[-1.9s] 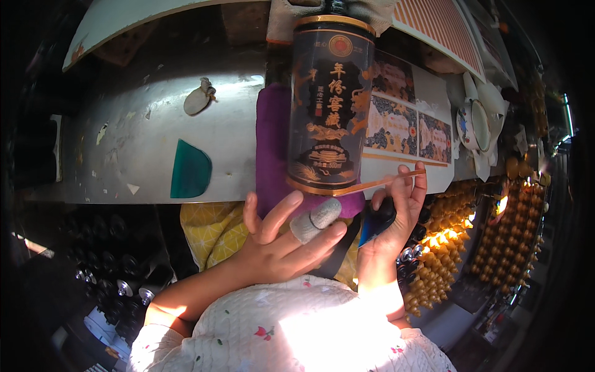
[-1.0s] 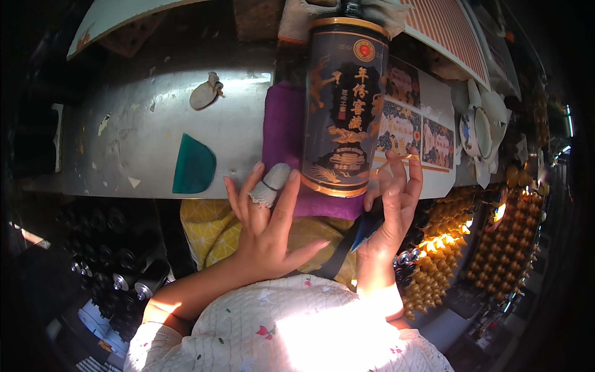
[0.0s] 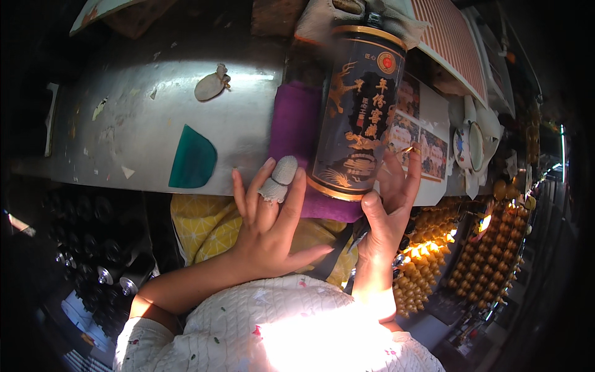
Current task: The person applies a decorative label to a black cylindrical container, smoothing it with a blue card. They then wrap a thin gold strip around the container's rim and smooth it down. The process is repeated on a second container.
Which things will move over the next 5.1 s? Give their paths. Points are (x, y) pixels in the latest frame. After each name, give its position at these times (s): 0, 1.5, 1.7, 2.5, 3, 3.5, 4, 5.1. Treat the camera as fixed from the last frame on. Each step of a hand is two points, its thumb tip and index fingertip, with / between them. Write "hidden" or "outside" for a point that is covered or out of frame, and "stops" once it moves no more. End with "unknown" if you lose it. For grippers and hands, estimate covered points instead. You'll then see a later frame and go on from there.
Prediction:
black cylindrical bottle with decorative label: (358, 112) (307, 94) (305, 94) (316, 97) (297, 99) (307, 101) (312, 102) (311, 97)
thin gold strip: (363, 196) (357, 189) (353, 187) (341, 181) (328, 187) (350, 195) (344, 198) (344, 190)
blue scraper card: hidden (376, 223) (372, 220) (361, 224) (355, 241) (380, 268) (382, 262) (376, 240)
left hand: (327, 249)/(297, 175) (305, 223)/(311, 177) (305, 225)/(310, 178) (335, 188)/(358, 129) (299, 180)/(280, 101) (291, 222)/(270, 166) (296, 222)/(279, 167) (301, 222)/(317, 188)
right hand: (361, 195)/(414, 149) (402, 186)/(433, 168) (399, 180)/(427, 166) (381, 179)/(402, 157) (373, 201)/(398, 174) (379, 238)/(419, 206) (398, 227)/(418, 200) (394, 199)/(404, 179)

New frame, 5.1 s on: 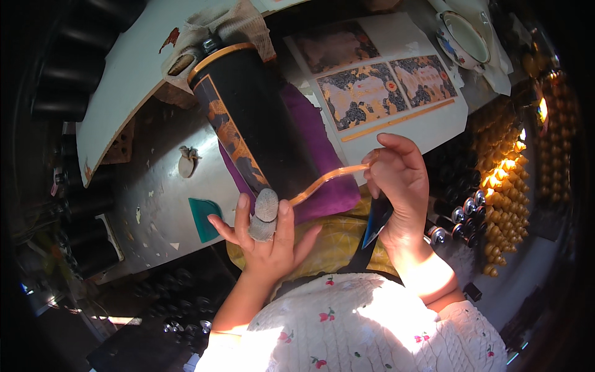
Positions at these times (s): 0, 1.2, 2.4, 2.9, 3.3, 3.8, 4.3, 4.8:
thin gold strip: (314, 187) (288, 205) (294, 203) (298, 198) (287, 205) (285, 211) (288, 204) (287, 207)
blue scraper card: (377, 219) hidden (355, 235) (356, 237) (357, 236) (365, 214) (366, 208) (354, 231)
left hand: (313, 226)/(288, 198) (277, 211)/(221, 171) (314, 240)/(257, 206) (310, 243)/(276, 237) (292, 200)/(234, 162) (251, 206)/(232, 167) (252, 218)/(217, 165) (308, 242)/(255, 204)
right hand: (375, 167)/(381, 136) (322, 186)/(318, 167) (329, 189)/(332, 184) (323, 187)/(326, 181) (317, 192)/(323, 186) (323, 228)/(330, 218) (328, 211)/(333, 206) (324, 205)/(342, 194)

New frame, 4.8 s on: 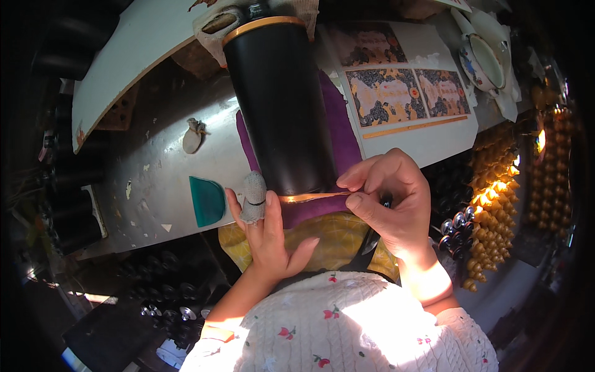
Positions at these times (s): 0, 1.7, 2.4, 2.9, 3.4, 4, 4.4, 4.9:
thin gold strip: (309, 196) (326, 190) (313, 194) (308, 196) (305, 196) (303, 197) (308, 196) (309, 196)
blue scraper card: (377, 228) (368, 229) (376, 193) (373, 193) (370, 198) stops
left hand: (316, 236)/(269, 190) (344, 240)/(325, 211) (314, 189)/(263, 140) (309, 191)/(250, 142) (296, 193)/(228, 140) (278, 205)/(231, 141) (286, 198)/(231, 140) (287, 199)/(230, 142)
right hand: (348, 198)/(368, 190) (346, 185)/(360, 157) (343, 183)/(350, 171) (340, 183)/(346, 170) (330, 192)/(341, 180) (328, 199)/(337, 186) (329, 194)/(342, 188) (332, 190)/(343, 186)

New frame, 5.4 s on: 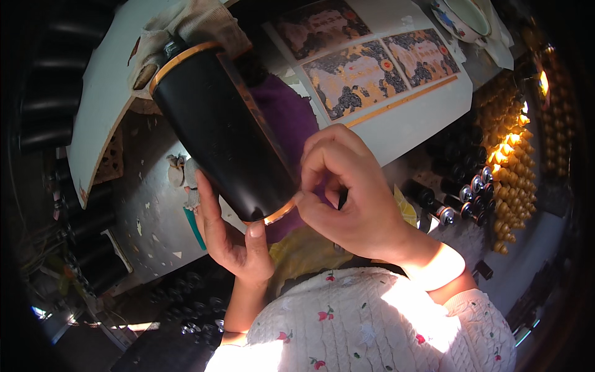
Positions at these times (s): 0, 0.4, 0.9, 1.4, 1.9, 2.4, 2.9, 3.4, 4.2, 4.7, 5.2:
black cylindrical bottle with decorative label: (224, 129) (224, 133) (221, 136) (221, 135) (220, 138) (219, 136) (219, 135) (214, 139) (216, 139) (222, 134) (225, 134)
thin gold strip: (280, 212) (278, 212) (271, 216) (274, 214) (273, 215) (272, 214) (267, 213) (266, 216) (269, 214) (271, 209) (275, 208)
blue scraper card: (342, 198) hidden hidden hidden (407, 165) (313, 190) (316, 188) (312, 186) (312, 189) (326, 208) (336, 220)
left hand: (260, 219)/(196, 176) (288, 217)/(200, 177) (281, 216)/(195, 179) (281, 218)/(194, 178) (287, 208)/(185, 182) (279, 199)/(206, 158) (284, 201)/(189, 160) (271, 220)/(193, 168) (260, 214)/(190, 180) (307, 234)/(223, 224) (301, 242)/(288, 252)
right hand: (308, 193)/(312, 188) (322, 219)/(302, 211) (308, 222)/(291, 208) (314, 214)/(302, 184) (443, 125)/(415, 106) (313, 191)/(319, 165) (314, 183)/(322, 160) (311, 187)/(319, 163) (312, 185)/(320, 162) (335, 196)/(302, 168) (315, 190)/(303, 149)

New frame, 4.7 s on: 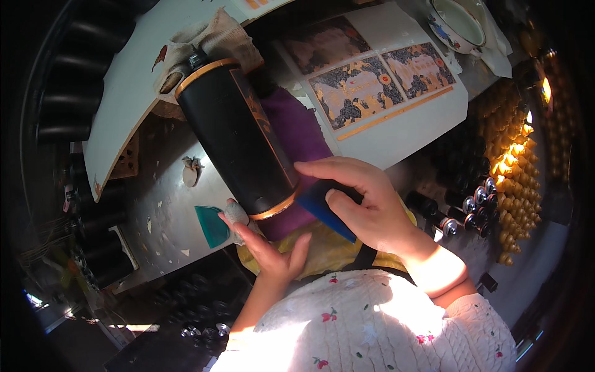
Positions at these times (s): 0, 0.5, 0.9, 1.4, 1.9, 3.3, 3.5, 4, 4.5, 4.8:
blue scraper card: (327, 206) (336, 217) (325, 205) (323, 219) (332, 222) (310, 210) (312, 210) (334, 219) (345, 220) (341, 221)
left hand: (310, 234)/(233, 219) (304, 241)/(291, 245) (290, 209)/(242, 182) (284, 205)/(242, 179) (290, 204)/(234, 166) (272, 204)/(220, 163) (273, 205)/(219, 164) (280, 207)/(225, 167) (287, 210)/(229, 170) (287, 209)/(226, 168)
right hand: (337, 196)/(307, 169) (318, 189)/(309, 153) (294, 215)/(300, 140) (292, 211)/(299, 140) (305, 211)/(298, 144) (289, 190)/(284, 148) (288, 190)/(284, 148) (299, 194)/(292, 150) (304, 198)/(297, 153) (301, 197)/(296, 153)

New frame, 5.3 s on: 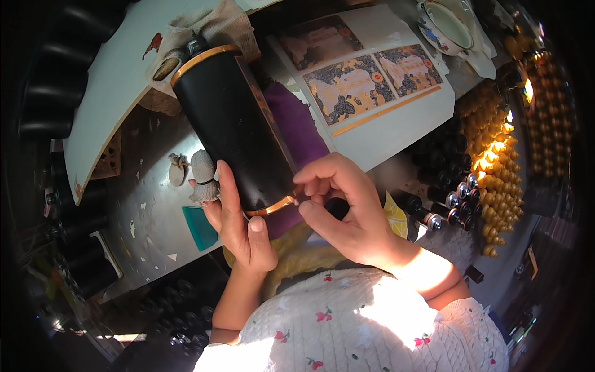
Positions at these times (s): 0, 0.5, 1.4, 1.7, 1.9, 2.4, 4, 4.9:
blue scraper card: (335, 212) (321, 233) (318, 226) (311, 222) (320, 226) (324, 226) (326, 201) (354, 165)
left hand: (259, 215)/(220, 166) (260, 211)/(217, 168) (268, 205)/(223, 167) (262, 206)/(220, 167) (264, 205)/(219, 167) (263, 203)/(218, 168) (293, 235)/(232, 216) (290, 204)/(202, 149)
right hand: (300, 209)/(300, 175) (297, 208)/(306, 201) (294, 196)/(310, 178) (291, 197)/(308, 178) (297, 199)/(310, 182) (299, 193)/(308, 184) (328, 176)/(310, 157) (352, 152)/(347, 124)

